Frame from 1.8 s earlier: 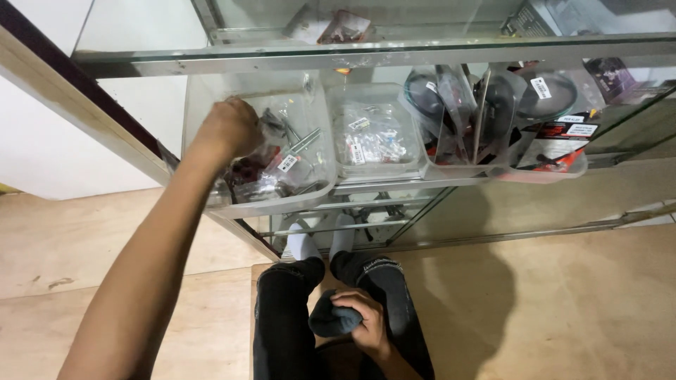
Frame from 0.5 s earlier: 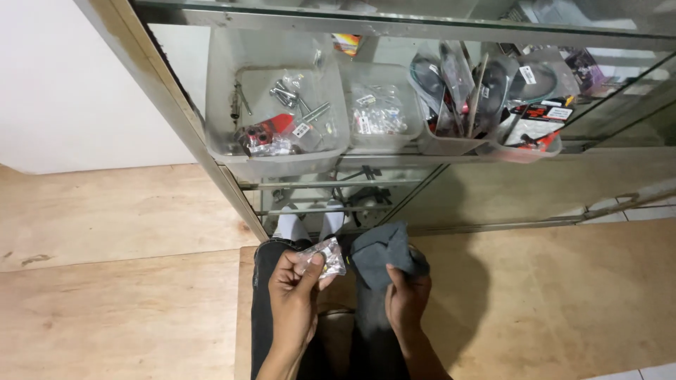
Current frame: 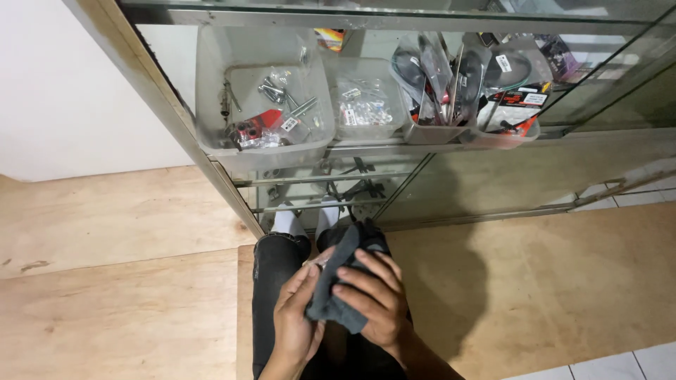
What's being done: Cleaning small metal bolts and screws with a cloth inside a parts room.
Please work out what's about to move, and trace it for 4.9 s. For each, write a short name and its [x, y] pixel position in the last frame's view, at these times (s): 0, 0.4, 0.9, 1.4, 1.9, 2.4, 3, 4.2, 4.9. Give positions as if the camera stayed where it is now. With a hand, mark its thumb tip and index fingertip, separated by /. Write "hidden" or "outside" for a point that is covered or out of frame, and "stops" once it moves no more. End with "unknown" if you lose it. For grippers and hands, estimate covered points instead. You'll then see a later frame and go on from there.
dark gray cloth: [342, 281] [345, 289] [354, 278] [367, 269] [357, 256] [353, 251] [358, 219] [368, 231] [319, 249]
small clear labeled bag of bolts: [320, 261] [322, 266] [321, 274] [330, 280] [327, 275] [322, 269] [319, 234] [323, 237] [308, 227]
left hand: [311, 267]/[333, 251] [311, 272]/[332, 257] [309, 274]/[332, 255] [311, 269]/[338, 253] [298, 261]/[329, 247] [300, 250]/[332, 237] [293, 226]/[322, 215] [305, 226]/[327, 222] [286, 230]/[324, 210]
right hand: [338, 302]/[334, 285] [342, 310]/[361, 287] [353, 285]/[364, 267] [352, 281]/[363, 261] [352, 262]/[355, 245] [346, 263]/[346, 248] [356, 224]/[358, 213] [378, 233]/[374, 219] [319, 260]/[319, 241]

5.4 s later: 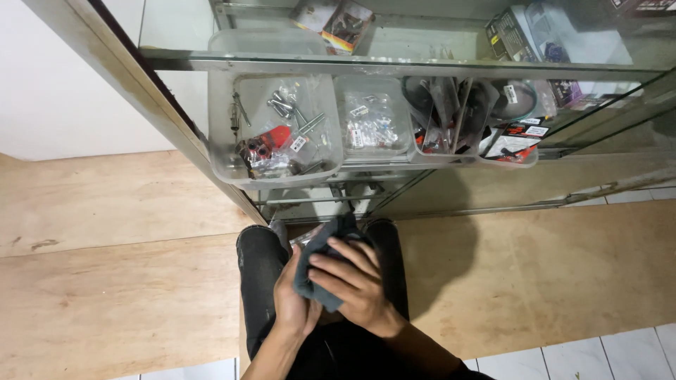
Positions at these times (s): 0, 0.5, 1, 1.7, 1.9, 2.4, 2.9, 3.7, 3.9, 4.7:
dark gray cloth: [322, 264] [355, 240] [350, 240] [350, 242] [326, 270] [358, 244] [334, 262] [350, 246] [343, 264] [328, 266]
small clear labeled bag of bolts: [306, 243] [314, 251] [316, 257] [304, 249] [302, 244] [310, 254] [308, 255] [319, 265] [313, 257] [307, 250]
left hand: [293, 249]/[320, 237] [296, 248]/[320, 240] [298, 251]/[322, 242] [286, 248]/[305, 223] [283, 251]/[302, 223] [292, 253]/[315, 231] [301, 260]/[320, 251] [303, 255]/[325, 241] [304, 253]/[325, 236] [302, 256]/[320, 244]
right hand: [321, 279]/[320, 267] [366, 236]/[369, 222] [348, 240]/[349, 229] [354, 243]/[352, 231] [326, 290]/[325, 277] [368, 244]/[370, 226] [333, 274]/[331, 259] [353, 251]/[350, 237] [349, 258]/[356, 245] [331, 275]/[333, 259]

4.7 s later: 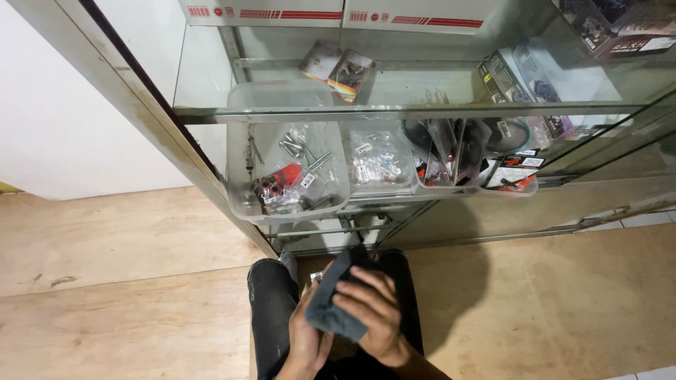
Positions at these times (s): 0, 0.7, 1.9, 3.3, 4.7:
dark gray cloth: [336, 297] [336, 297] [345, 288] [334, 296] [351, 273]
left hand: [311, 286]/[328, 273] [314, 288]/[331, 273] [308, 283]/[327, 264] [313, 277]/[333, 264] [313, 275]/[332, 260]
right hand: [339, 305]/[340, 290] [337, 310]/[340, 294] [354, 286]/[357, 273] [335, 304]/[335, 292] [349, 282]/[350, 269]

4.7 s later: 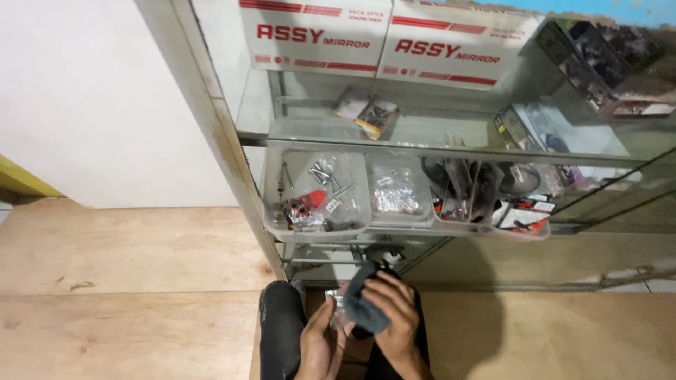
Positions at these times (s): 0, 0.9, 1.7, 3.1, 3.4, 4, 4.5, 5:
dark gray cloth: [364, 299] [353, 311] [352, 320] [378, 288] [349, 303] [352, 308] [363, 309] [380, 296]
small clear labeled bag of bolts: [337, 307] [333, 295] [330, 302] [336, 300] [329, 287] [330, 285] [338, 290] [342, 299]
left hand: [327, 299]/[346, 286] [326, 299]/[346, 290] [324, 305]/[344, 292] [318, 289]/[343, 271] [319, 287]/[342, 268] [322, 289]/[346, 269] [330, 290]/[351, 274] [327, 294]/[350, 282]
right hand: [362, 307]/[364, 294] [350, 323]/[350, 309] [356, 323]/[358, 310] [381, 290]/[382, 276] [344, 316]/[345, 302] [350, 330]/[347, 316] [367, 313]/[374, 298] [382, 298]/[382, 285]

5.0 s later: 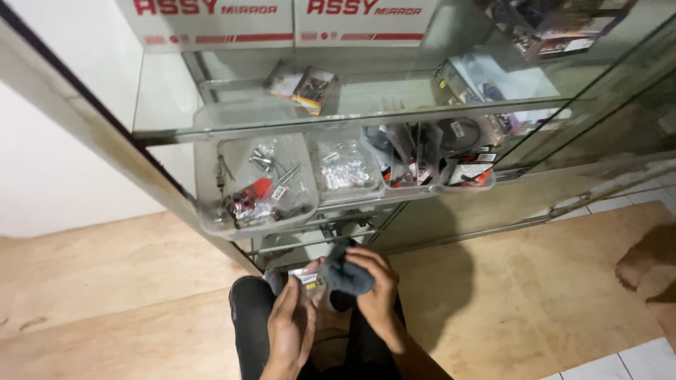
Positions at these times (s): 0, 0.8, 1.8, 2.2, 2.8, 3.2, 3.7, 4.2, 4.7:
dark gray cloth: [345, 270] [323, 292] [319, 301] [344, 266] [352, 259] [324, 280] [323, 287] [314, 298] [313, 300]
small clear labeled bag of bolts: [307, 281] hidden [301, 277] [305, 287] [302, 285] [296, 290] [293, 289] stops
left hand: [291, 279]/[313, 262] [295, 288]/[316, 271] [289, 285]/[313, 264] [287, 284]/[312, 268] [286, 285]/[308, 265] [282, 286]/[308, 265] [278, 287]/[303, 264] [270, 290]/[308, 265] [267, 291]/[303, 265]
right hand: [349, 272]/[347, 259] [324, 296]/[324, 282] [322, 310]/[327, 292] [339, 267]/[341, 255] [355, 269]/[354, 255] [317, 293]/[317, 281] [317, 297]/[317, 286] [311, 314]/[308, 303] [310, 317]/[305, 307]

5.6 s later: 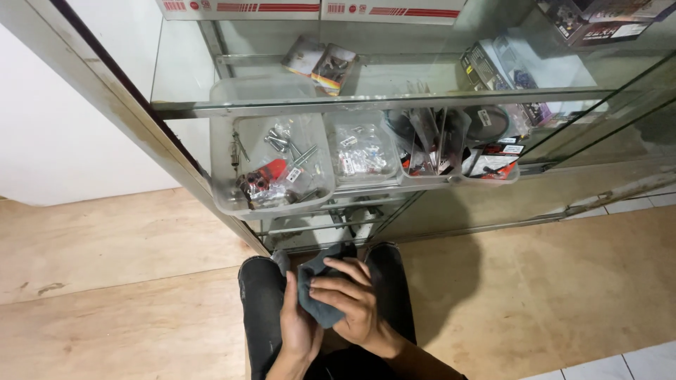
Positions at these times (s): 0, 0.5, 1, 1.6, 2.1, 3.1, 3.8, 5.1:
dark gray cloth: [322, 286] [320, 295] [331, 283] [354, 273] [326, 290] [329, 283] [327, 295] [364, 272]
small clear labeled bag of bolts: [301, 272] [302, 272] [304, 271] [319, 286] [303, 278] [304, 273] [306, 274] [333, 249]
left hand: [288, 279]/[316, 269] [282, 275]/[315, 252] [291, 278]/[315, 254] [301, 280]/[315, 271] [299, 286]/[318, 264] [290, 280]/[317, 258] [284, 277]/[312, 253] [327, 251]/[331, 239]
right hand: [320, 296]/[315, 289] [316, 310]/[316, 299] [329, 288]/[328, 280] [357, 275]/[350, 262] [323, 300]/[321, 287] [335, 288]/[329, 275] [329, 314]/[314, 301] [380, 277]/[368, 261]

